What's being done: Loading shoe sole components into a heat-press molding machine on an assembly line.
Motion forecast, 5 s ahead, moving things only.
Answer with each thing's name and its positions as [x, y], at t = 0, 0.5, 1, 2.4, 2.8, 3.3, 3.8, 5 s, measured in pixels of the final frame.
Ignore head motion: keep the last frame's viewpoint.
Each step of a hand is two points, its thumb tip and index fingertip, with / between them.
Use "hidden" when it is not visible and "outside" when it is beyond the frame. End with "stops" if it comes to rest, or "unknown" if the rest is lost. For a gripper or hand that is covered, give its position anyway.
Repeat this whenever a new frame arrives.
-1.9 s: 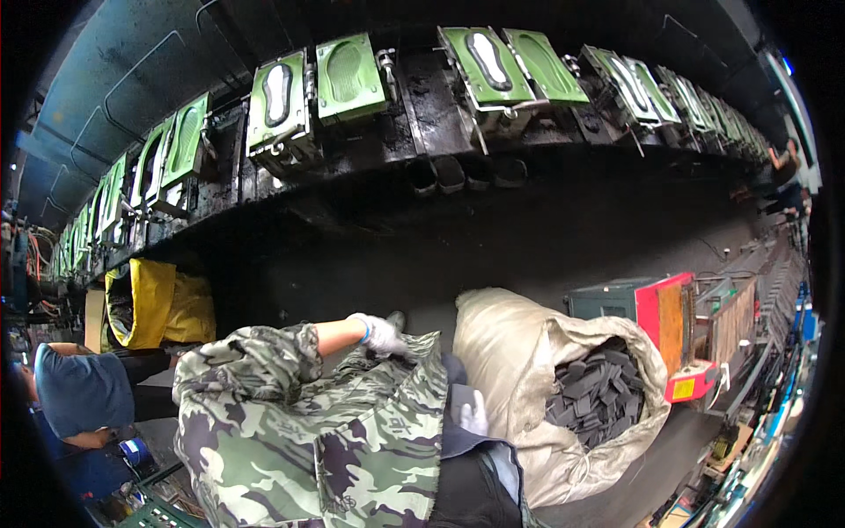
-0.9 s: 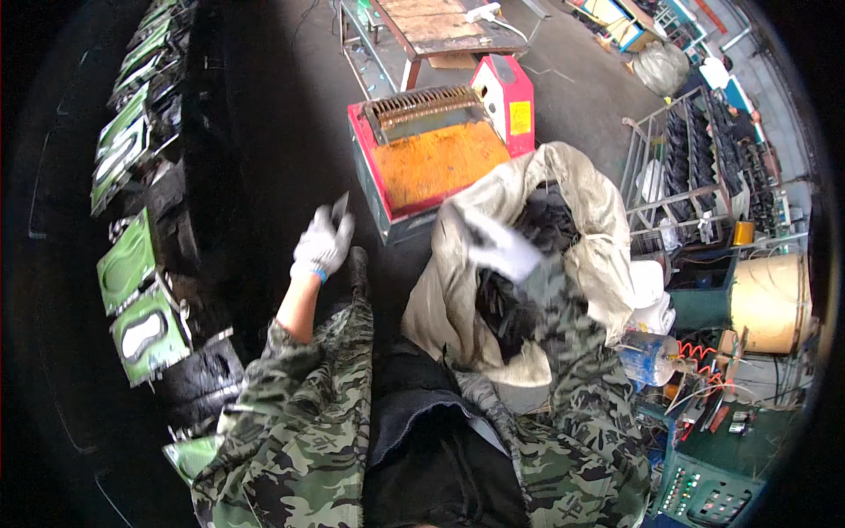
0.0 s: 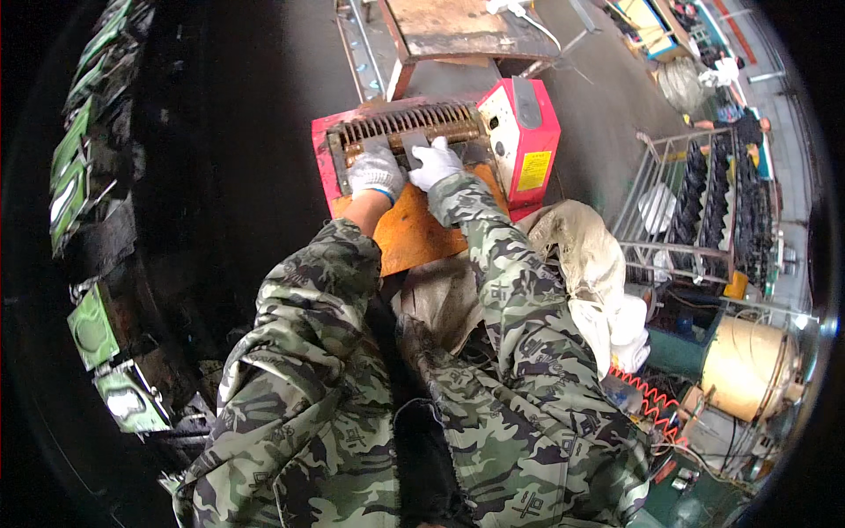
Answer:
gray sole insert with holes: [375, 145] [302, 386] [293, 494] outside stops
gray sole insert with holes: [416, 148] [427, 304] [349, 366] [363, 440] [280, 521] [213, 491] [214, 489] [221, 490]
left hand: [402, 167]/[380, 155] [277, 401]/[315, 365] [292, 504]/[295, 474] outside outside outside outside outside
right hand: [411, 177]/[415, 153] [447, 318]/[425, 281] [375, 370]/[367, 370] [378, 434]/[374, 428] [298, 516]/[281, 501] [226, 487]/[207, 484] [228, 483]/[213, 480] outside

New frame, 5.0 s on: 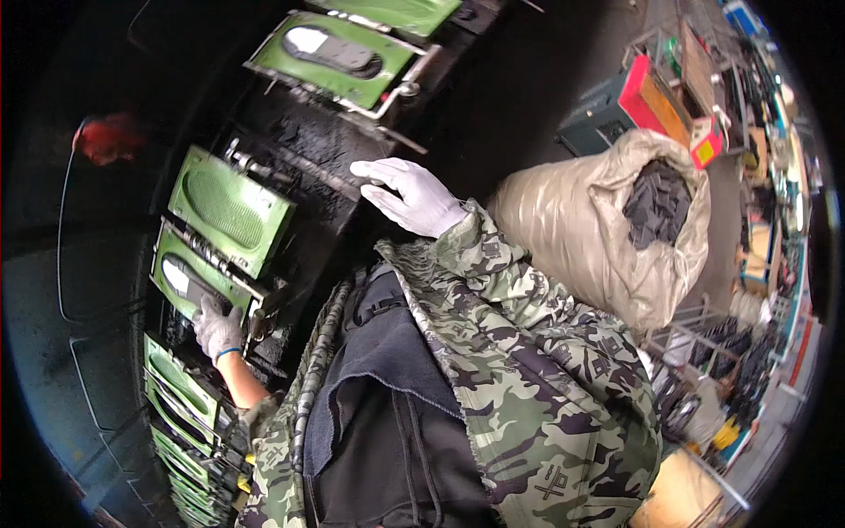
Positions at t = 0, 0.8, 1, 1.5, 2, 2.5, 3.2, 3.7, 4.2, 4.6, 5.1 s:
gray sole insert with holes: hidden hidden hidden hidden [640, 154] [647, 83] [644, 25] [651, 70] [632, 17] outside outside
gray sole insert with holes: hidden hidden hidden hidden [648, 213] [581, 142] [675, 107] [660, 92] [667, 57] [584, 21] [603, 24]
left hand: [235, 303]/[212, 293] [654, 290]/[643, 282] [643, 220]/[621, 213] [607, 185]/[604, 171] [601, 147]/[598, 145] [583, 89]/[580, 97] [625, 35]/[616, 28] [645, 85]/[641, 85] [608, 16]/[612, 32] outside [350, 33]/[312, 45]
right hand: [369, 190]/[363, 169] [621, 154]/[614, 159] [659, 168]/[651, 162] [617, 225]/[619, 230] [645, 222]/[648, 224] [572, 147]/[584, 141] [667, 116]/[668, 113] [647, 100]/[652, 102] [666, 76]/[655, 67] [595, 38]/[580, 37] [607, 29]/[599, 31]

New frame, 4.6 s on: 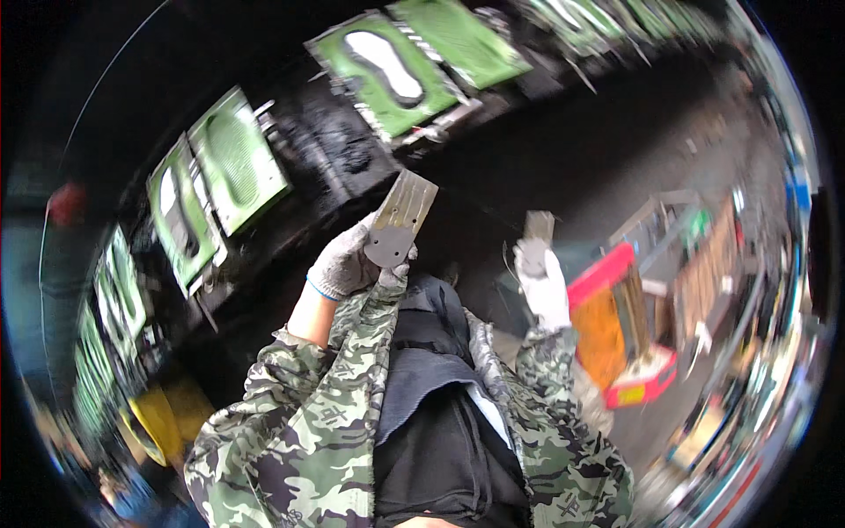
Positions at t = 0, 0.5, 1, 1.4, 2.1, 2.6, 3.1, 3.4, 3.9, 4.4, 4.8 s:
gray sole insert with holes: [400, 219] [153, 225] [386, 72] [398, 70] [418, 65] [418, 65] hidden hidden hidden hidden hidden
gray sole insert with holes: [536, 240] [594, 224] [578, 200] [590, 171] [601, 21] [576, 18] [637, 35] hidden hidden hidden hidden
gray sole insert with holes: hidden hidden hidden hidden hidden hidden hidden hidden hidden [703, 234] [702, 198]
left hand: [360, 228]/[402, 209] [190, 233]/[167, 231] [427, 94]/[393, 85] [423, 99]/[386, 88] [474, 131]/[454, 111] [565, 113]/[545, 92] [651, 120]/[652, 109] [680, 179]/[681, 178] [696, 231]/[694, 231] [709, 223]/[698, 232] [702, 197]/[696, 192]
right hand: [554, 256]/[538, 243] [605, 224]/[596, 220] [593, 209]/[584, 205] [599, 178]/[589, 180] [584, 41]/[594, 30] [565, 39]/[567, 27] [654, 198]/[655, 204] [647, 240]/[640, 252] [647, 279]/[640, 291] [701, 246]/[706, 243] [720, 248]/[722, 253]

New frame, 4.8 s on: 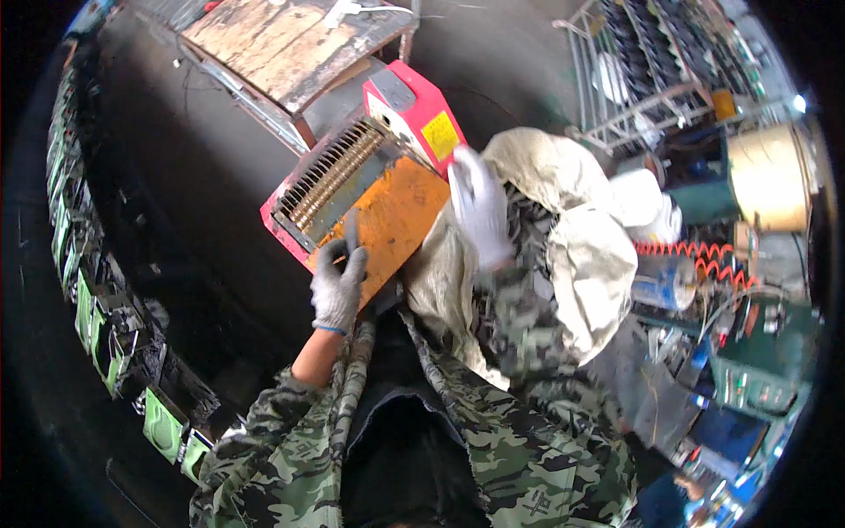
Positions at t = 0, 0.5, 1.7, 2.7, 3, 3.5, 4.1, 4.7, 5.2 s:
gray sole insert with holes: [351, 231] [298, 275] [247, 246] [279, 428] [208, 308] [229, 32] outside outside outside
gray sole insert with holes: [392, 88] [397, 84] [300, 177] [282, 202] [276, 168] [331, 78] outside outside outside
left hand: [359, 253]/[346, 246] [312, 285]/[295, 284] [236, 257]/[255, 240] [294, 443]/[276, 417] [204, 323]/[210, 300] [215, 33]/[232, 41] outside outside outside
right hand: [448, 171]/[452, 153] [399, 109]/[418, 77] [331, 177]/[314, 177] [303, 187]/[302, 180] [301, 166]/[299, 172] [336, 80]/[326, 85] outside outside outside

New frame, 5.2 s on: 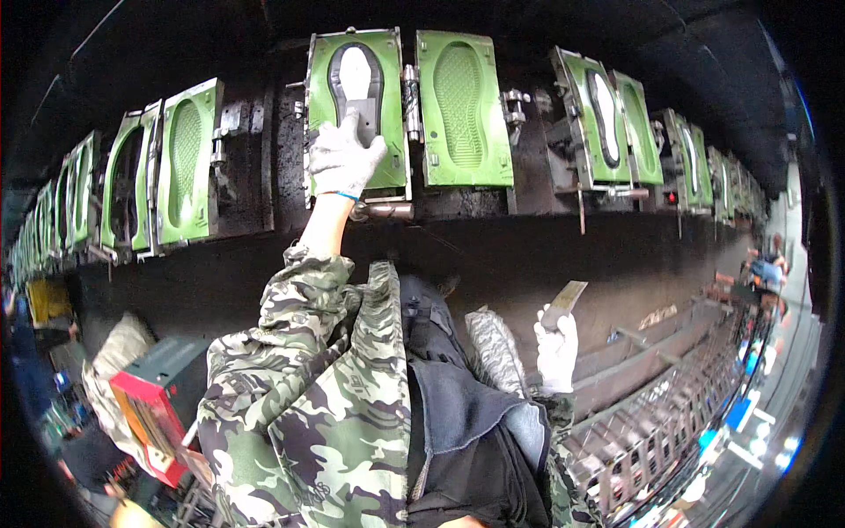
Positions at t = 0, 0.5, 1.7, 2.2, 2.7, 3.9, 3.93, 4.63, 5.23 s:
gray sole insert with holes: [359, 121] [332, 134] [259, 111] stops
gray sole insert with holes: [564, 304] [571, 303] [309, 259] stops
gray sole insert with holes: hidden hidden hidden hidden hidden hidden hidden [112, 380] [114, 306]
gray sole insert with holes: hidden hidden hidden hidden hidden hidden hidden [108, 365] [100, 306]
left hand: [380, 146]/[352, 116] [367, 156]/[340, 131] [373, 367]/[348, 366] [355, 367]/[334, 365] [275, 345]/[267, 347] [130, 370]/[130, 374] [132, 368]/[133, 371] [108, 374]/[114, 380] [117, 310]/[123, 313]
right hand: [565, 324]/[561, 310] [570, 318]/[569, 302] [580, 178]/[578, 163] [519, 214]/[504, 199] [236, 321]/[229, 314] [88, 271]/[87, 272] [89, 274]/[88, 274] [82, 318]/[88, 325] [98, 311]/[103, 313]

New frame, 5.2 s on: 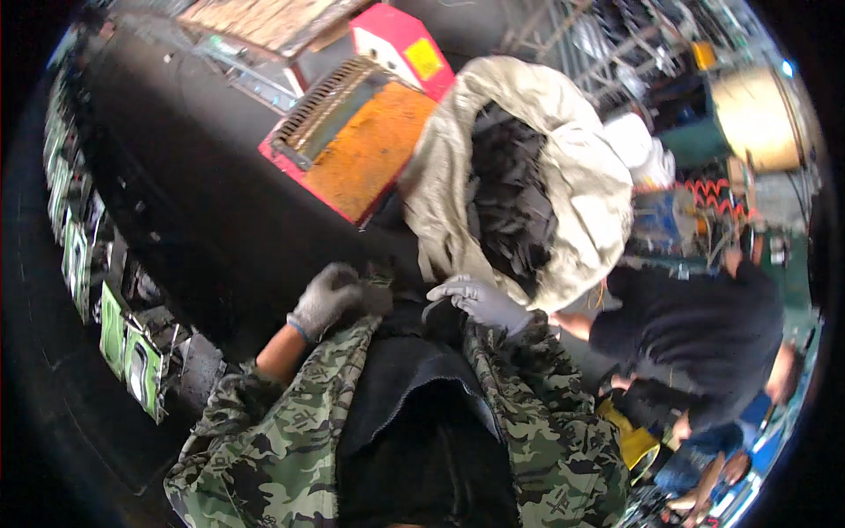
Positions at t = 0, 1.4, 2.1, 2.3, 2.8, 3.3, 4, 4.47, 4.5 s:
gray sole insert with holes: [374, 298] [269, 115] [278, 126] [197, 158] [154, 159] [104, 124] [88, 178] [85, 183] [85, 184]
gray sole insert with holes: [434, 310] [308, 85] [311, 105] [266, 91] [191, 119] [226, 85] [171, 42] [118, 71] [117, 73]
left hand: [358, 289]/[356, 278] [294, 110]/[274, 112] [286, 133]/[276, 134] [186, 168]/[211, 155] [141, 176]/[164, 156] [100, 129]/[110, 127] [93, 165]/[91, 181] [92, 169]/[86, 188] [91, 172]/[86, 191]
right hand: [454, 303]/[429, 296] [317, 97]/[313, 83] [314, 106]/[314, 101] [277, 85]/[265, 94] [195, 122]/[194, 121] [228, 90]/[227, 80] [176, 42]/[171, 40] [127, 62]/[118, 68] [125, 64]/[116, 70]

